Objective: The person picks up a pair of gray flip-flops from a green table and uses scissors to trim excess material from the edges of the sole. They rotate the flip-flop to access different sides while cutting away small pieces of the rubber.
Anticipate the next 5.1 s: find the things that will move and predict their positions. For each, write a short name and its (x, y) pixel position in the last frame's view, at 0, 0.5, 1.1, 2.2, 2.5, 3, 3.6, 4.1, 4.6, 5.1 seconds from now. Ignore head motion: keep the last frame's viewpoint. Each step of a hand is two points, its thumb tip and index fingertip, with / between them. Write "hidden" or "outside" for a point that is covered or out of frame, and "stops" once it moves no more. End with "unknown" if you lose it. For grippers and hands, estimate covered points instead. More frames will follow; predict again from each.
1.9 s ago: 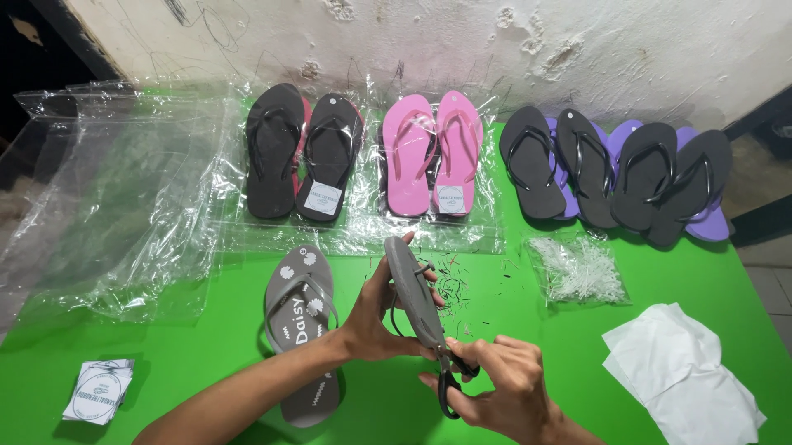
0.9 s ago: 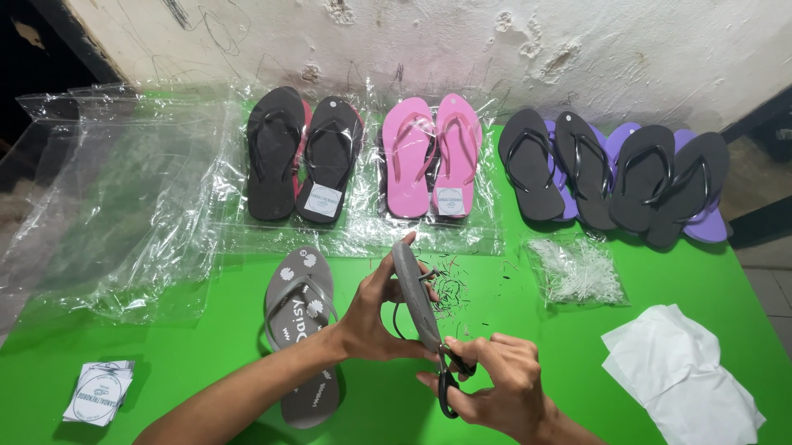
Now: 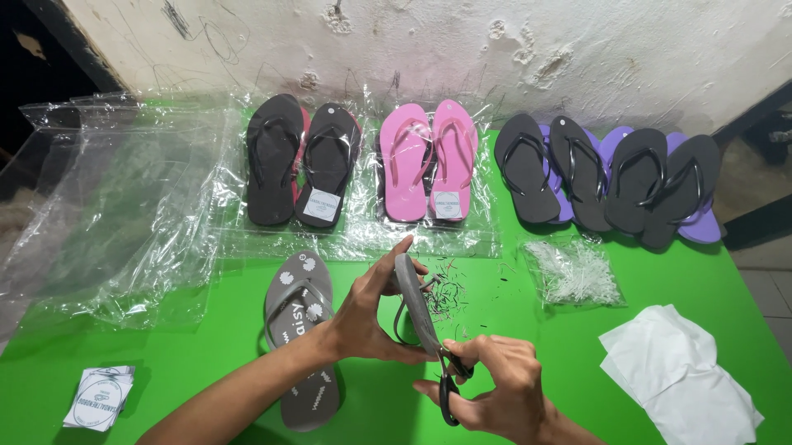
gray Daisy flip-flop: (416, 304) (416, 307) (416, 310) (420, 306) (417, 291) (390, 326) (431, 230) (391, 267) (387, 259) (384, 256)
black-handled scissors: (447, 370) (446, 372) (445, 372) (458, 368) (481, 332) (497, 297) (500, 283) (467, 322) (461, 328) (449, 341)
left hand: (434, 358)/(405, 240) (432, 360)/(407, 243) (428, 355)/(406, 249) (432, 336)/(415, 256) (435, 341)/(398, 225) (432, 329)/(421, 274) (411, 291)/(429, 259) (411, 303)/(424, 280) (396, 290)/(407, 276) (398, 285)/(406, 274)
right hand: (416, 387)/(453, 361) (412, 390)/(448, 356) (412, 389)/(446, 358) (429, 380)/(462, 366) (454, 338)/(465, 311) (465, 301)/(486, 254) (471, 284)/(482, 268) (443, 324)/(454, 304) (438, 336)/(454, 312) (428, 354)/(448, 334)

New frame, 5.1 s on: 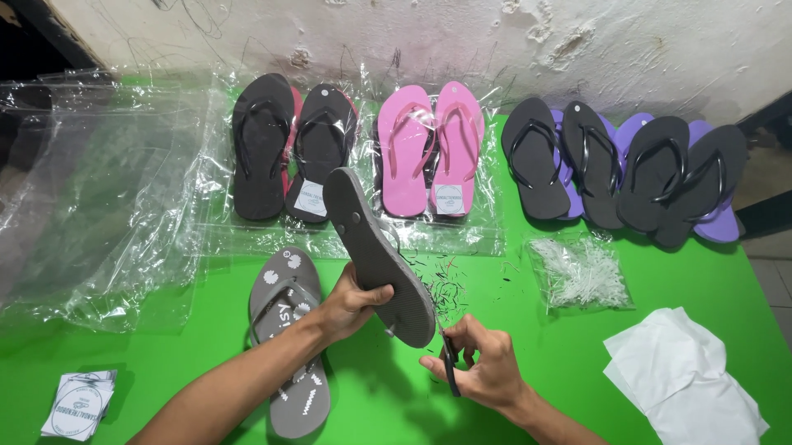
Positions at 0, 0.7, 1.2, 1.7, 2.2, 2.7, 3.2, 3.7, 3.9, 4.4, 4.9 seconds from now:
left hand: (393, 291)/(402, 277) (395, 289)/(403, 276) (395, 291)/(403, 275) (396, 291)/(402, 276) (398, 292)/(402, 276) (402, 296)/(405, 281) (404, 300)/(407, 281) (408, 304)/(411, 283) (409, 305)/(411, 284) (409, 309)/(413, 286) (410, 312)/(415, 287)

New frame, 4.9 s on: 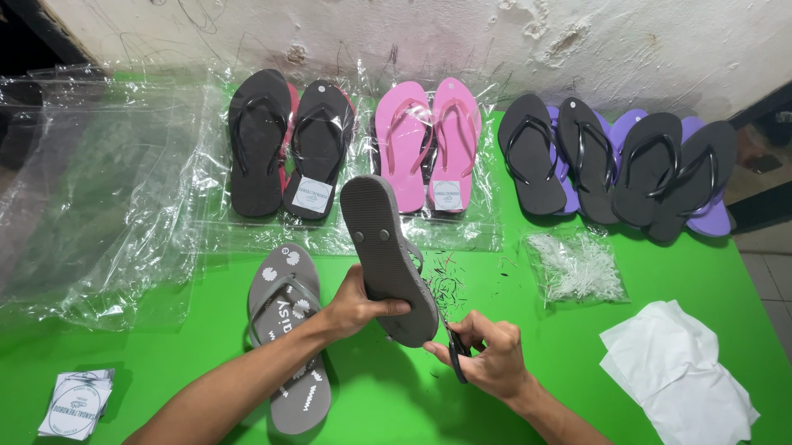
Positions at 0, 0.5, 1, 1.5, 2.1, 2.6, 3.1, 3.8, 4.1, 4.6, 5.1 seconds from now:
gray Daisy flip-flop: (387, 263) (390, 265) (394, 267) (401, 272) (395, 270) (401, 275) (404, 277) (399, 283) (398, 285) (402, 291) (403, 293)
left hand: (410, 308)/(414, 283) (412, 311)/(417, 288) (414, 315)/(420, 288) (418, 325)/(426, 297) (416, 320)/(421, 293) (419, 327)/(427, 297) (419, 329)/(429, 299) (407, 312)/(427, 280) (405, 306)/(417, 302) (416, 319)/(425, 305) (415, 319)/(424, 307)

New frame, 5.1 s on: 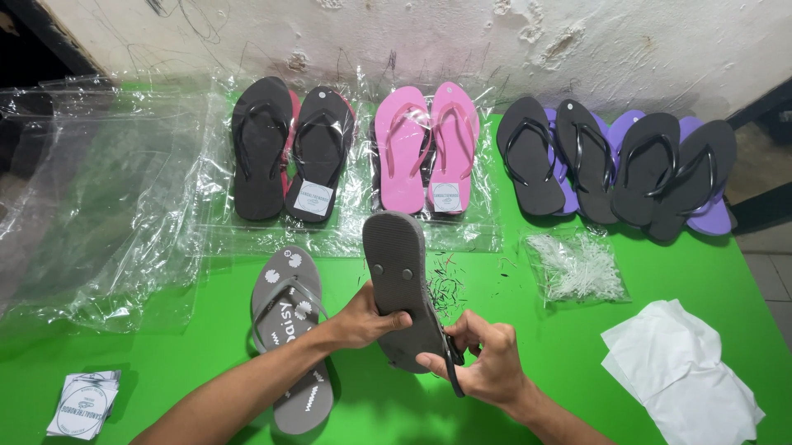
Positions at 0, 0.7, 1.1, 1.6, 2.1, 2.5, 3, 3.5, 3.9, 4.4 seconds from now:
gray Daisy flip-flop: (402, 293) (401, 324) (406, 325) (414, 315) (411, 291) (414, 310) (420, 314) (434, 302) (444, 293) (432, 284)
black-handled scissors: (447, 347) (493, 303) (474, 323) (467, 329) (457, 333) (464, 336) (469, 334) (473, 320) (483, 314) (466, 319)
left hand: (414, 319)/(424, 307) (412, 302)/(424, 254) (416, 313)/(433, 263) (421, 322)/(433, 264) (416, 301)/(420, 267) (425, 294)/(393, 217) (419, 309)/(394, 240) (410, 286)/(377, 257) (465, 396)/(433, 301) (446, 351)/(414, 278)
right hand: (421, 358)/(453, 346) (466, 301)/(493, 274) (448, 323)/(467, 302) (450, 317)/(464, 302) (434, 333)/(446, 310) (444, 338)/(442, 311) (442, 351)/(437, 302) (452, 325)/(454, 289) (456, 316)/(465, 289) (437, 322)/(451, 289)

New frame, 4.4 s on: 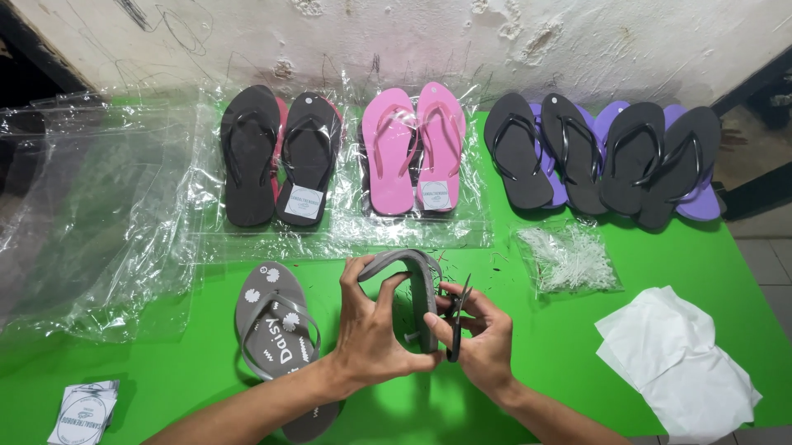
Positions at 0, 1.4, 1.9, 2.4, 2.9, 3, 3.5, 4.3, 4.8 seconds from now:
gray Daisy flip-flop: (422, 282) (427, 291) (428, 294) (428, 293) (431, 297) (431, 297) (432, 298) (433, 302) (437, 305)
left hand: (438, 347)/(403, 276) (442, 360)/(397, 287) (444, 367)/(399, 286) (443, 364)/(396, 285) (444, 370)/(401, 288) (445, 370)/(402, 289) (445, 372)/(404, 291) (444, 378)/(405, 294) (443, 385)/(406, 297)
right hand: (428, 319)/(442, 286) (440, 353)/(469, 318) (443, 353)/(470, 319) (445, 353)/(471, 323) (444, 352)/(472, 323) (446, 353)/(475, 323) (448, 355)/(481, 328) (457, 350)/(485, 317) (455, 347)/(490, 313)

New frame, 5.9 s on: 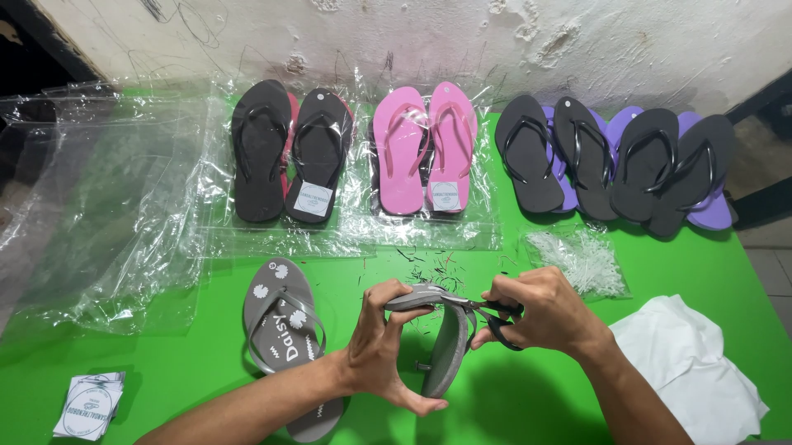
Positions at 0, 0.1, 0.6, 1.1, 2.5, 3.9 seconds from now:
gray Daisy flip-flop: (450, 316) (450, 316) (454, 320) (456, 324) (437, 346) (421, 360)
black-handled scissors: (484, 309) (484, 309) (483, 308) (479, 307) (470, 334) (453, 349)
left hand: (445, 403)/(422, 309) (444, 403)/(421, 309) (440, 410)/(426, 312) (438, 412)/(427, 314) (408, 296)/(401, 276) (406, 295)/(399, 275)
right hand: (473, 346)/(498, 305) (472, 342)/(497, 305) (476, 343)/(493, 304) (475, 340)/(492, 301) (459, 358)/(465, 334) (432, 351)/(448, 340)

